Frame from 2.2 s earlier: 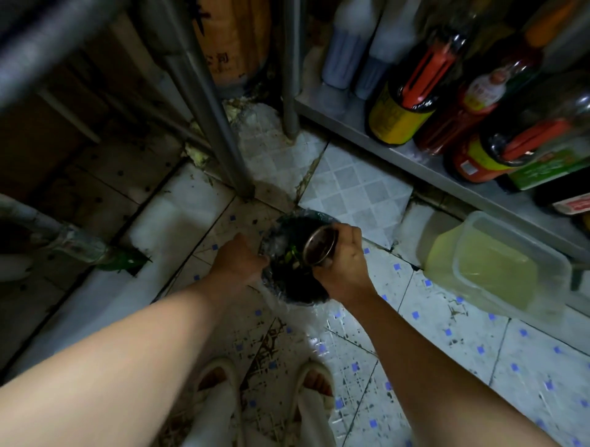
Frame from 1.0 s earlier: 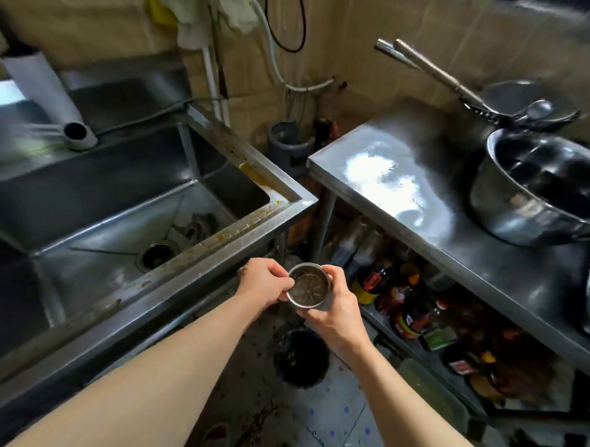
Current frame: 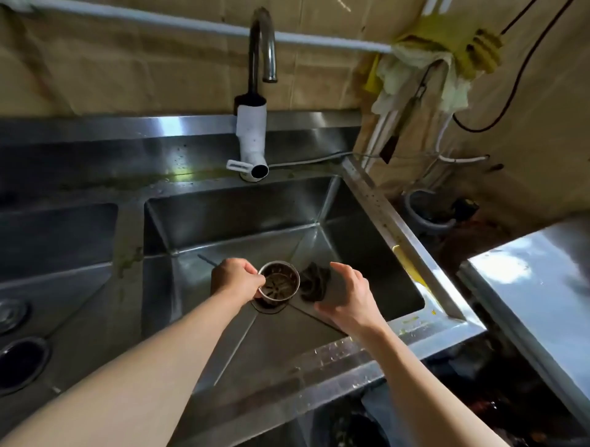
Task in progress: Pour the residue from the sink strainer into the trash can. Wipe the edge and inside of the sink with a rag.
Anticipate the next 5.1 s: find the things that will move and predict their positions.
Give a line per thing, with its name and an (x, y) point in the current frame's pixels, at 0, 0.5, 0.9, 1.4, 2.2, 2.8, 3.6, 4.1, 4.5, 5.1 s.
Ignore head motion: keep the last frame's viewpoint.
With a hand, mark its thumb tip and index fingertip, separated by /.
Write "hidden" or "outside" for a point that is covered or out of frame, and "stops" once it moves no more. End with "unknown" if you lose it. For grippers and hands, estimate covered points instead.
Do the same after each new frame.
round metal sink strainer: (277, 281) (265, 290) (268, 295) (269, 296) (268, 293) (272, 289) stops
gray-brown rag: (314, 281) (314, 281) (307, 279) (306, 280) (305, 284) (288, 249) (274, 258) (273, 272) (272, 275) (270, 291)
left hand: (259, 279)/(260, 277) (252, 291)/(251, 290) (257, 291)/(255, 290) (254, 295)/(257, 292) (256, 291)/(255, 287) (269, 282)/(259, 264) (277, 236)/(275, 237) (264, 269)/(259, 260) (266, 266)/(275, 275) (260, 273)/(263, 275)
right hand: (313, 305)/(331, 261) (298, 292)/(305, 267) (304, 285)/(308, 267) (304, 284)/(308, 267) (318, 266)/(311, 264) (300, 225)/(297, 218) (287, 267)/(279, 250) (292, 263)/(285, 250) (278, 255)/(280, 250) (270, 270)/(269, 275)

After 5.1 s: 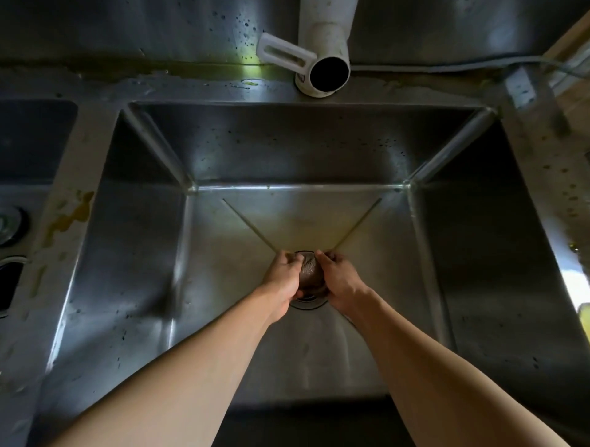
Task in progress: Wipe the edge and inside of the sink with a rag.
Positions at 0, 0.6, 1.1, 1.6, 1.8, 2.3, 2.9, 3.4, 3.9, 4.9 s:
gray-brown rag: (310, 273) (308, 275) (308, 262) (314, 270) (317, 272) (315, 279) (311, 264) (313, 257) (312, 264) (313, 272)
left hand: (298, 253)/(301, 260) (297, 254)/(297, 263) (286, 253)/(287, 254) (297, 240)/(301, 251) (298, 243)/(295, 254) (299, 248)/(296, 260) (299, 247)/(298, 259) (300, 241)/(313, 261) (292, 229)/(306, 253) (291, 252)/(294, 263)
right hand: (314, 251)/(311, 260) (310, 251)/(302, 262) (310, 291)/(315, 234) (309, 232)/(306, 255) (318, 252)/(315, 268) (305, 263)/(302, 270) (327, 246)/(306, 255) (312, 238)/(321, 246) (316, 237)/(319, 251) (322, 240)/(299, 259)

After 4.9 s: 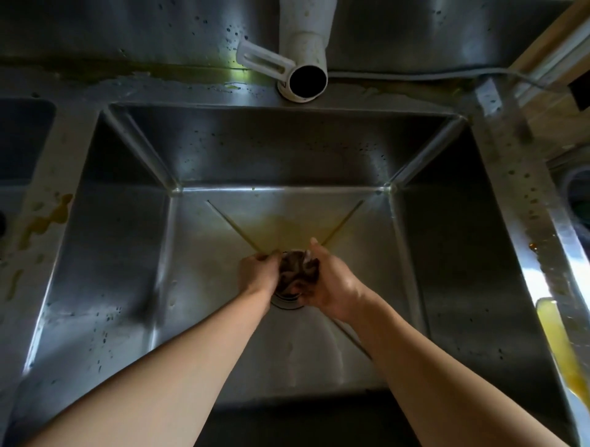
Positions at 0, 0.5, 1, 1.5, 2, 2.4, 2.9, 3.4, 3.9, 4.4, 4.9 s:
gray-brown rag: (297, 272) (288, 270) (290, 262) (284, 270) (294, 269) (282, 276) (287, 269) (303, 272) (303, 283) (312, 283) (315, 285)
left hand: (275, 252)/(279, 263) (296, 257)/(309, 269) (294, 254)/(284, 269) (297, 263)/(281, 267) (300, 262)/(299, 268) (271, 264)/(282, 255) (269, 254)/(287, 259) (285, 243)/(288, 259) (299, 244)/(293, 260) (317, 239)/(304, 258) (325, 241)/(308, 261)
right hand: (305, 240)/(283, 258) (281, 301)/(279, 229) (292, 249)/(301, 248) (292, 280)/(267, 248) (308, 245)/(302, 236) (263, 295)/(264, 253) (268, 268)/(281, 260) (293, 257)/(287, 266) (288, 259)/(286, 272) (298, 263)/(307, 269) (298, 265)/(309, 272)

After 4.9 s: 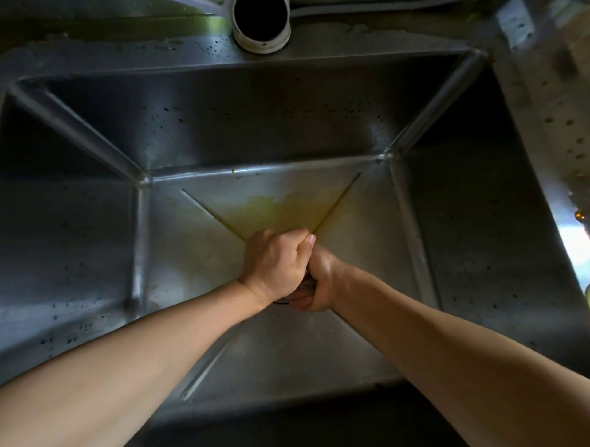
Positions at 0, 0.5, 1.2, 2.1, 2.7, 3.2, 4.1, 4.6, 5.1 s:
gray-brown rag: (307, 280) (305, 282) (273, 272) (278, 266) hidden hidden hidden hidden hidden
left hand: (313, 231)/(296, 254) (310, 235)/(293, 256) (230, 242)/(242, 256) (250, 280)/(259, 227) (68, 316)/(82, 189) unknown
right hand: (288, 257)/(299, 265) (287, 256)/(296, 266) (291, 247)/(285, 252) (333, 294)/(323, 223) unknown

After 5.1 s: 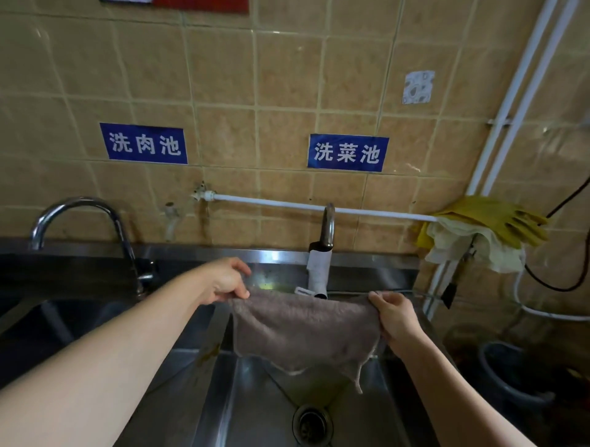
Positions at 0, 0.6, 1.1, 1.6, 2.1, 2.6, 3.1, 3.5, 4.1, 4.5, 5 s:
gray-brown rag: (306, 332) (318, 333) (332, 327) (366, 318) (362, 267) (359, 261) (320, 264) (316, 277) (316, 277) (335, 272) (328, 289)
left hand: (241, 295)/(253, 276) (272, 299)/(262, 306) (327, 287)/(340, 302) (359, 311)/(369, 310) (332, 282)/(337, 277) (332, 285)/(336, 279) (304, 287)/(306, 282) (298, 293)/(302, 286) stops
right hand: (369, 291)/(366, 298) (369, 318)/(377, 322) (342, 317)/(322, 301) (368, 312)/(363, 306) (366, 268)/(369, 256) (350, 273)/(348, 263) (319, 266)/(327, 256) (317, 273)/(325, 274) (314, 276)/(327, 273) (338, 264)/(338, 257) (328, 287)/(325, 286)

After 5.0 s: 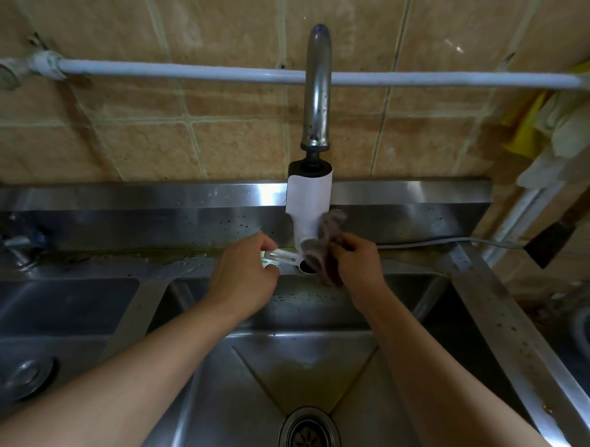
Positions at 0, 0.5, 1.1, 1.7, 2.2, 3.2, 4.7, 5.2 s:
gray-brown rag: (324, 246) (299, 261) (303, 266) (300, 203) (329, 206) (369, 194) (351, 225) (348, 223)
left hand: (271, 262)/(278, 246) (262, 261)/(268, 247) (254, 261)/(259, 243) (265, 250)/(267, 238) (282, 251)/(288, 243) (315, 243)/(323, 219) (319, 255)/(324, 237) (312, 256)/(321, 241)
right hand: (326, 242)/(320, 242) (301, 257)/(295, 239) (286, 241)/(290, 235) (298, 203)/(317, 185) (335, 206)/(337, 193) (376, 206)/(378, 177) (354, 233)/(347, 216) (340, 234)/(340, 224)

